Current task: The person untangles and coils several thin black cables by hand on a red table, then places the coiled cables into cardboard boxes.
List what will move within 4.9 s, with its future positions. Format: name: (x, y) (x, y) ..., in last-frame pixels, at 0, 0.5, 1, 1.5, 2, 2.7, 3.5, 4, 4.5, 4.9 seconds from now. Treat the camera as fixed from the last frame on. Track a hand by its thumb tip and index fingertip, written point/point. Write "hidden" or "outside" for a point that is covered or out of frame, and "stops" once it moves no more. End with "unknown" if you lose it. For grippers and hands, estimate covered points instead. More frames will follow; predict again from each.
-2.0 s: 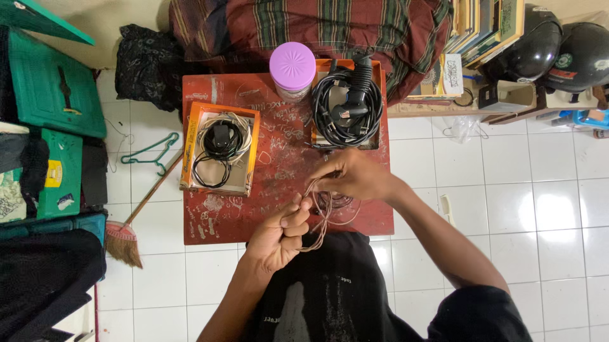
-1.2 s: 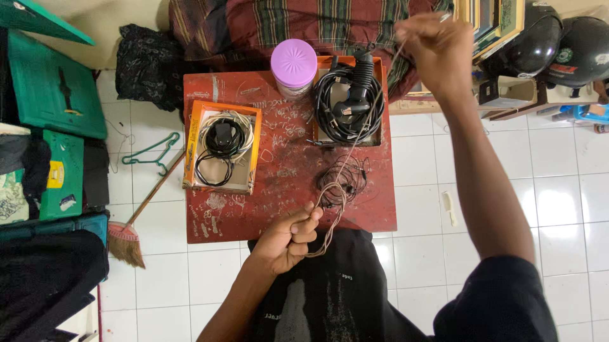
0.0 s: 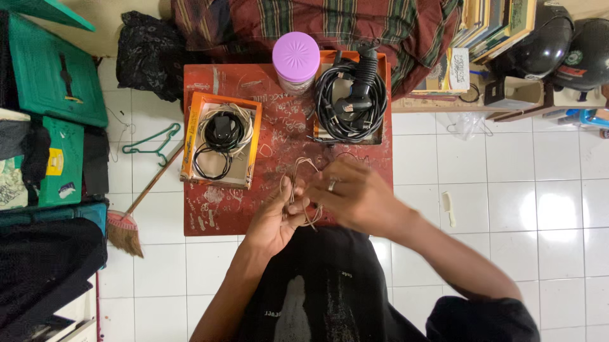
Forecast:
thin pinkish-beige cable: (304, 190) (310, 198) (339, 169) (341, 174) (310, 177) (299, 179) (281, 198) (296, 202) (292, 216) (292, 217)
left hand: (281, 179)/(295, 189) (287, 183)/(297, 199) (291, 210)/(302, 211) (244, 241)/(254, 230) (297, 197)/(302, 188) (297, 196)/(296, 187) (280, 193)/(280, 187) (289, 198)/(273, 182) (291, 189)/(286, 195) (296, 197)/(290, 202)
right hand: (327, 210)/(308, 189) (329, 174)/(323, 159) (372, 153)/(361, 156) (375, 151)/(362, 147) (338, 172)/(322, 181) (330, 175)/(314, 181) (310, 202)/(304, 192) (314, 202)/(304, 195) (295, 188)/(294, 182) (313, 136)/(322, 141)

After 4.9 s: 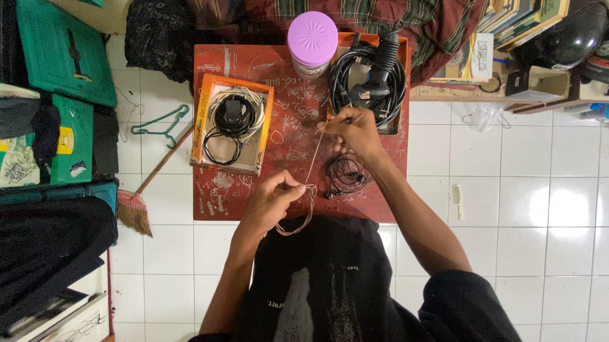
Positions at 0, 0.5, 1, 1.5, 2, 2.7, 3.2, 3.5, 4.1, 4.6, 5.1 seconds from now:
thin pinkish-beige cable: (298, 208) (306, 208) (310, 190) (323, 173) (312, 176) (325, 180) (315, 175) (312, 180) (322, 180) (318, 176) (316, 179)
left hand: (302, 188)/(296, 193) (299, 177)/(310, 182) (272, 166)/(281, 167) (300, 181)/(303, 173) (307, 179)/(293, 169) (295, 198)/(298, 200) (308, 187)/(298, 176) (294, 188)/(288, 178) (308, 197)/(317, 199) (310, 195)/(309, 191) (317, 198)/(316, 190)
right hand: (322, 125)/(332, 130) (308, 154)/(299, 143) (340, 176)/(334, 189) (343, 165)/(335, 174) (335, 172)/(332, 178) (352, 166)/(344, 174) (334, 175)/(323, 182) (339, 173)/(328, 182) (347, 168)/(335, 174) (342, 170)/(331, 178) (339, 180)/(326, 187)

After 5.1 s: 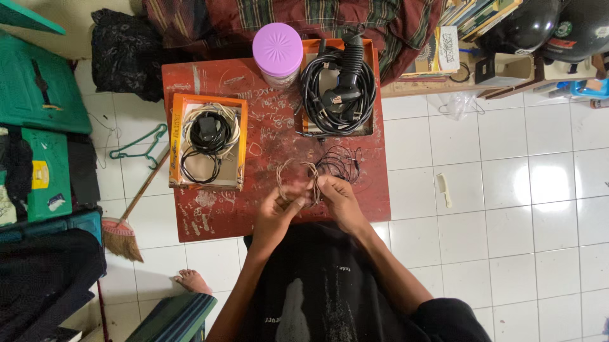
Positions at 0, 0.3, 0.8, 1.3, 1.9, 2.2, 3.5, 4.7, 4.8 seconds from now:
thin pinkish-beige cable: (297, 182) (304, 184) (300, 186) (288, 194) (221, 151) (205, 133) (212, 124) stops
thin black cable: (339, 162) (339, 162) (339, 162) (339, 162) (339, 162) (339, 162) (340, 168) (354, 151) (353, 160)
black wired earphones: (332, 168) (332, 168) (332, 168) (332, 168) (332, 168) (332, 168) (332, 168) (319, 169) (320, 171)
left hand: (300, 200)/(299, 193) (307, 203)/(305, 186) (300, 196)/(301, 186) (281, 191)/(278, 179) (207, 148)/(211, 140) (200, 149)/(193, 143) (274, 181)/(275, 177) (237, 166)/(224, 156) (235, 169)/(219, 159)
right hand: (320, 181)/(308, 189) (323, 175)/(315, 185) (318, 180)/(312, 191) (305, 192)/(304, 195) (292, 180)/(288, 176) (312, 179)/(309, 176) (360, 177)/(372, 165) (505, 166)/(487, 165) (502, 165)/(480, 162)

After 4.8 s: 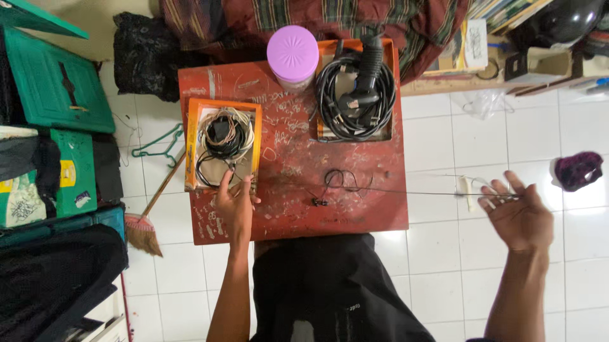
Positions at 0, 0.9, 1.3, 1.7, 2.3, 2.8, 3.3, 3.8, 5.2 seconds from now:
thin black cable: (366, 188) (302, 183) (356, 199) (347, 192) (343, 192) (353, 191) (390, 199) (374, 203) (386, 235)
black wired earphones: (333, 185) (337, 193) (337, 193) (336, 188) (322, 194) (324, 196) (308, 174) stops
left hand: (249, 176)/(234, 166) (275, 171)/(257, 140) (289, 181)/(271, 150) (286, 187)/(267, 184) (286, 201)/(285, 202) (320, 210)/(319, 207) (304, 183)/(293, 157) (355, 206)/(349, 195) (335, 212)/(338, 215)
right hand: (534, 183)/(509, 179) (311, 204)/(311, 170) (310, 213)/(309, 216) (358, 191)/(359, 188) (366, 191)/(358, 189) (369, 187)/(361, 187) (385, 176)/(384, 197) (350, 206)/(347, 208) (451, 178)/(454, 201)

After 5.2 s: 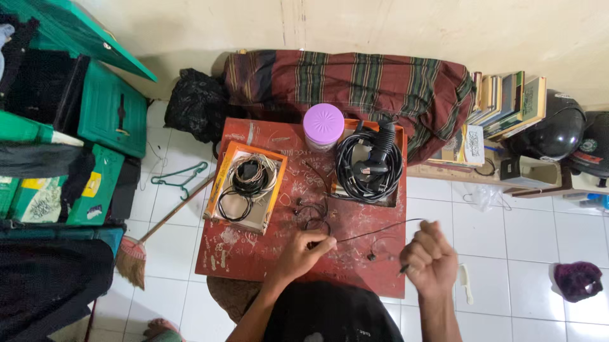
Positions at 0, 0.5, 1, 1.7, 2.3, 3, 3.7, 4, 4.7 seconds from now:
thin black cable: (376, 231) (334, 237) (348, 247) (385, 247) (330, 263) (316, 268) (385, 297) (410, 292) (351, 238)
left hand: (333, 241)/(335, 248) (337, 250)/(335, 242) (342, 238)/(345, 234) (354, 246)/(387, 256) (306, 261)/(324, 262) (297, 309)/(315, 275) (339, 318)/(376, 312) (376, 309)/(410, 310) (350, 203)/(352, 211)
right hand: (436, 224)/(438, 243) (340, 231)/(330, 245) (370, 220)/(375, 238) (422, 227)/(425, 246) (367, 241)/(362, 258) (329, 254)/(325, 256) (406, 267)/(394, 276) (414, 265)/(415, 272) (386, 242)/(366, 243)

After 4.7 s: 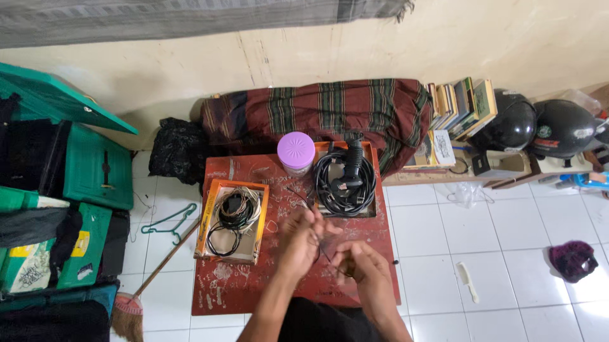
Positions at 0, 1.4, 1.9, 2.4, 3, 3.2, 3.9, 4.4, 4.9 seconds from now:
thin black cable: (325, 249) (248, 236) (241, 233) (272, 242) (276, 225) (277, 221) (287, 224) (287, 234) (305, 232)
left hand: (318, 216)/(321, 222) (221, 221)/(234, 240) (205, 215)/(210, 240) (259, 221)/(270, 235) (263, 213)/(278, 209) (259, 207)/(275, 209) (268, 211)/(278, 212) (268, 213)/(276, 218) (289, 216)/(300, 222)
right hand: (359, 246)/(342, 251) (285, 237)/(278, 249) (334, 266)/(332, 267) (282, 200)/(285, 205) (287, 241)/(286, 231) (294, 255)/(290, 256) (305, 215)/(291, 222) (344, 243)/(340, 249) (317, 234)/(309, 230)

